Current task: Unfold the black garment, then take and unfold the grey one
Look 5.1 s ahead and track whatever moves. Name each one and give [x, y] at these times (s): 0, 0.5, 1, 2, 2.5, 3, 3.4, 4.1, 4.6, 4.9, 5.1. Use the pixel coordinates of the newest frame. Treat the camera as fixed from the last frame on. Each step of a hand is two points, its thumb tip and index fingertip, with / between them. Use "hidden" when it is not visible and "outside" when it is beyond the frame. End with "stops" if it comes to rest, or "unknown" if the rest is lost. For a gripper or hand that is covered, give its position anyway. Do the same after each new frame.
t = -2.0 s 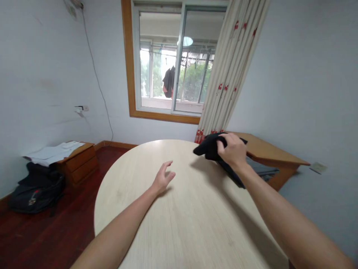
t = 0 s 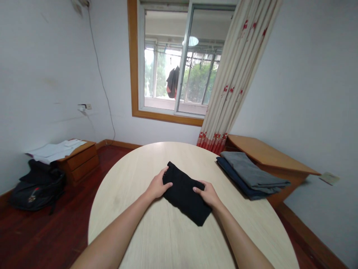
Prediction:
black collared shirt: [185, 193] [190, 209] [185, 224] [179, 255] [177, 253] [177, 246] [179, 241] [170, 243] [175, 256] [181, 249] [189, 254]
left hand: [171, 183]/[169, 167] [148, 163]/[153, 162] [179, 200]/[178, 177] [165, 173]/[166, 173] [174, 202]/[173, 197] [150, 166]/[149, 162] [177, 199]/[178, 186] [157, 164]/[155, 168] [180, 180]/[179, 178] [193, 207]/[182, 173] [203, 229]/[199, 187]
right hand: [193, 187]/[192, 183] [234, 176]/[219, 178] [195, 195]/[195, 186] [207, 189]/[203, 184] [201, 209]/[198, 200] [208, 187]/[208, 178] [206, 202]/[201, 191] [227, 180]/[226, 172] [196, 188]/[194, 189] [211, 179]/[209, 174] [213, 178]/[207, 176]

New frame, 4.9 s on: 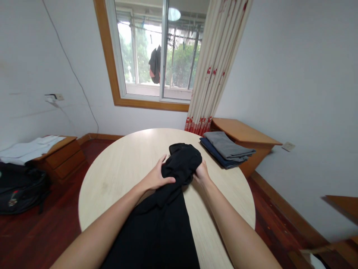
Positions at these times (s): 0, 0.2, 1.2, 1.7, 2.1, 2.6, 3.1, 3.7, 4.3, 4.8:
black collared shirt: [162, 209] [167, 210] [120, 174] [124, 166] [127, 160] [122, 157] [114, 162] stops
grey printed garment: [228, 146] [228, 146] [228, 146] [228, 146] [228, 146] [228, 146] [228, 146] [222, 145] [177, 158] [166, 166]
left hand: [176, 180]/[166, 154] [183, 194]/[181, 164] [134, 160]/[127, 160] unknown
right hand: [191, 155]/[189, 152] [193, 154]/[187, 154] [185, 163]/[184, 160] [183, 167]/[182, 165] [183, 168]/[181, 166] [181, 171]/[180, 169] [222, 157]/[222, 154] [203, 154]/[206, 147] [186, 163]/[184, 163] [189, 167]/[185, 160]

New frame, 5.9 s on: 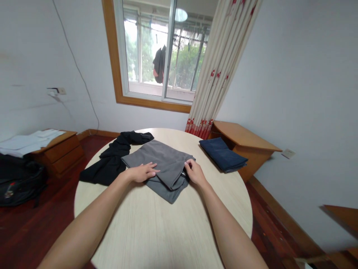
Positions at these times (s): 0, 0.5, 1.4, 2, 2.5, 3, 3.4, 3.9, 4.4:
grey printed garment: [163, 166] [163, 168] [144, 159] [158, 177] [158, 171] [159, 175] [149, 165] [149, 181] [156, 182]
left hand: [156, 175]/[160, 172] [163, 177]/[164, 151] [111, 140]/[109, 140] unknown
right hand: [185, 163]/[185, 166] [172, 168]/[172, 172] [182, 164]/[183, 169] [200, 158]/[198, 160] [188, 164]/[186, 162] [196, 167]/[194, 164] [194, 170]/[193, 169] [182, 165]/[181, 164] [189, 167]/[187, 167]

